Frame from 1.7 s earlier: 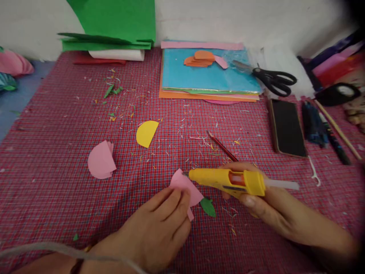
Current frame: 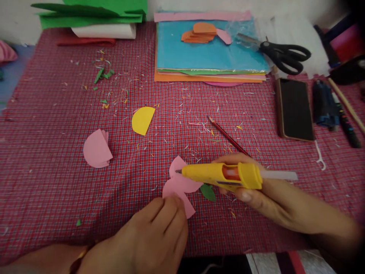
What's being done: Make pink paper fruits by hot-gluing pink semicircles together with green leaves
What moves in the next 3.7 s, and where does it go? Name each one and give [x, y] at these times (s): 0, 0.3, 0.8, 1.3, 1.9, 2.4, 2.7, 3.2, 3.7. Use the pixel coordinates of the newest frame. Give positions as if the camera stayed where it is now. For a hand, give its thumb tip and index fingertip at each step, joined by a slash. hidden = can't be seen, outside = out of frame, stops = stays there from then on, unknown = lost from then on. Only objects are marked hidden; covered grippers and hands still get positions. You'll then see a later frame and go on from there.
yellow hot glue gun: [225, 175] [227, 182] [280, 142] [260, 140] [274, 148] stops
pink paper fruit with green leaf: [185, 177] [185, 177] [185, 177] [185, 177] [178, 185] [200, 177] [199, 183] [201, 181] [192, 176]
folded pink paper semicircle: [179, 197] [179, 197] [183, 200] [174, 170] [142, 182] [171, 179] [179, 177] [184, 176] [164, 164]
left hand: [182, 234]/[186, 215] [183, 233]/[188, 212] [183, 230]/[187, 214] [167, 197]/[181, 185] [98, 231]/[123, 211] [147, 222]/[162, 211] [157, 221]/[174, 204] [163, 213]/[181, 202] [152, 169]/[159, 171]
right hand: [231, 195]/[212, 178] [235, 202]/[211, 183] [270, 158]/[266, 127] [260, 166]/[244, 152] [203, 183]/[205, 188] [230, 168]/[226, 161] [211, 201]/[204, 185] [207, 188]/[208, 194] [207, 186]/[207, 189]

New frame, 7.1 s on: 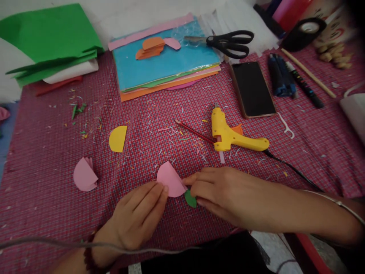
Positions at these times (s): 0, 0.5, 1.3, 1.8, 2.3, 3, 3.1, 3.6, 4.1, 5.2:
yellow paper semicircle: [117, 139] [117, 139] [117, 139] [117, 139] [117, 139] [117, 139] [117, 139] [120, 133] [116, 117] [116, 117]
left hand: [156, 207]/[168, 195] [159, 207]/[169, 196] [162, 198]/[169, 192] [164, 196]/[171, 191] [164, 194]/[170, 187] [173, 197]/[178, 191] [150, 182]/[154, 176] [128, 143]/[120, 126] [80, 177]/[78, 156] [58, 186]/[58, 178]

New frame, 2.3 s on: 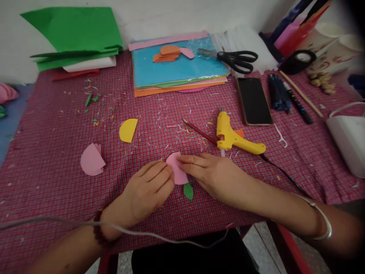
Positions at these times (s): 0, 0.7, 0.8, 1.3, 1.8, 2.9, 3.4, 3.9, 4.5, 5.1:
yellow hot glue gun: [230, 137] [230, 137] [230, 137] [230, 137] [230, 137] [230, 137] [227, 132] [240, 138] [220, 150] [225, 150]
folded pink paper semicircle: hidden hidden hidden hidden hidden [66, 157] [142, 135] [149, 153] [155, 164] [161, 175]
yellow paper semicircle: [128, 129] [128, 129] [128, 129] [131, 124] [129, 110] stops
left hand: [169, 183]/[174, 179] [176, 187]/[181, 182] [158, 170]/[161, 165] [136, 135]/[132, 118] [91, 159]/[90, 140] [70, 164]/[72, 156] [142, 139]/[135, 133] [143, 160]/[145, 162] [164, 192]/[169, 195] [155, 177]/[161, 174]
right hand: [193, 173]/[176, 166] [196, 175]/[177, 170] [194, 175]/[179, 172] [194, 178]/[181, 174] [201, 169]/[213, 177] [209, 161]/[208, 163] [233, 145]/[230, 132] [243, 148]/[229, 156] [222, 163]/[216, 166] [231, 157]/[218, 165]

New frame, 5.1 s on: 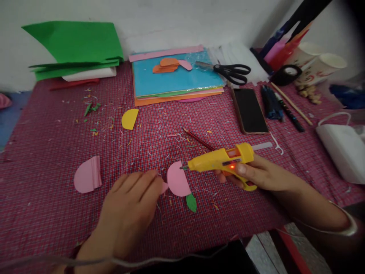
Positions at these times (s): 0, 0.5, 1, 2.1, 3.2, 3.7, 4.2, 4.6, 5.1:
yellow hot glue gun: [227, 160] [226, 151] [231, 144] [236, 145] [214, 146] [215, 142] [218, 145] stops
folded pink paper semicircle: [163, 186] [153, 176] stops
white tissue sheet: [90, 74] [90, 74] [90, 74] [90, 74] [85, 62] [95, 57] hidden [103, 205] [71, 126]
left hand: [157, 189]/[162, 185] [190, 217]/[189, 197] [178, 198]/[183, 183] [116, 131]/[118, 137] [111, 66]/[105, 58] [100, 49]/[106, 46] unknown
right hand: [233, 168]/[220, 175] [231, 152]/[219, 169] [235, 142]/[220, 162] [237, 143]/[219, 158] [224, 153]/[216, 142] [232, 140]/[225, 128] unknown

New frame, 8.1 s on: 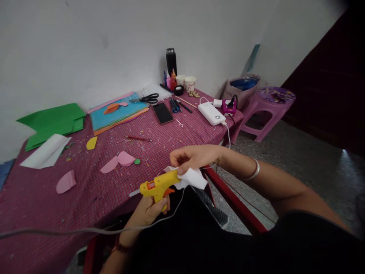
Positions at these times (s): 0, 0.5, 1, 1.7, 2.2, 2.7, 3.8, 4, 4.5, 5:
yellow hot glue gun: [160, 186] [163, 191] [142, 182] [155, 150] [141, 132] [125, 128] [132, 129] [133, 129] [135, 138] [135, 141]
pink paper fruit with green leaf: [126, 158] [126, 158] [126, 158] [126, 158] [126, 158] [126, 158] [127, 158] [132, 161] [135, 163] [136, 163]
folded pink paper semicircle: [125, 158] [125, 158] [125, 158] [125, 158] [125, 158] [125, 158] [126, 158] [132, 161] [134, 162] [135, 162]
folded pink paper semicircle: [109, 165] [109, 165] [109, 165] [109, 165] [109, 165] [113, 164] [110, 169] [129, 177] [133, 174] hidden
torn white tissue piece: [190, 177] [200, 177] [190, 155] [180, 129] stops
left hand: [169, 198]/[169, 209] [167, 199]/[168, 206] [152, 192]/[156, 202] [162, 163]/[159, 164] [118, 176]/[120, 175] [109, 167]/[112, 167] [114, 170]/[114, 170] [129, 178]/[131, 178] [133, 178]/[135, 175] [134, 179]/[136, 174]
right hand: [177, 179]/[179, 170] [193, 172]/[198, 162] [192, 151]/[186, 144] [158, 163]/[157, 157] [145, 135]/[149, 143] [127, 132]/[135, 139] [136, 137]/[139, 140] [137, 138]/[138, 140] [139, 144]/[144, 147] [141, 148]/[143, 147]

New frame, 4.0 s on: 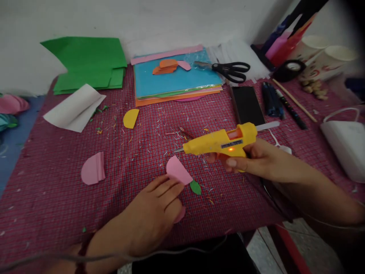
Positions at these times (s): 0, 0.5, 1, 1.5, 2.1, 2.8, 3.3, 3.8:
yellow hot glue gun: [225, 142] [215, 156] [214, 162] [211, 163] [220, 170] [212, 156] [223, 162] [217, 170]
folded pink paper semicircle: [181, 215] [186, 208] hidden hidden [185, 205] stops
left hand: [178, 212]/[180, 210] [182, 211]/[185, 204] [184, 213]/[186, 202] [184, 213]/[185, 204] [183, 215]/[185, 207] stops
right hand: [223, 163]/[214, 157] [215, 168]/[213, 167] [212, 174]/[211, 168] [208, 175]/[213, 172] [218, 183]/[222, 177] [209, 169]/[207, 168] [221, 173]/[223, 174] [216, 181]/[221, 179]

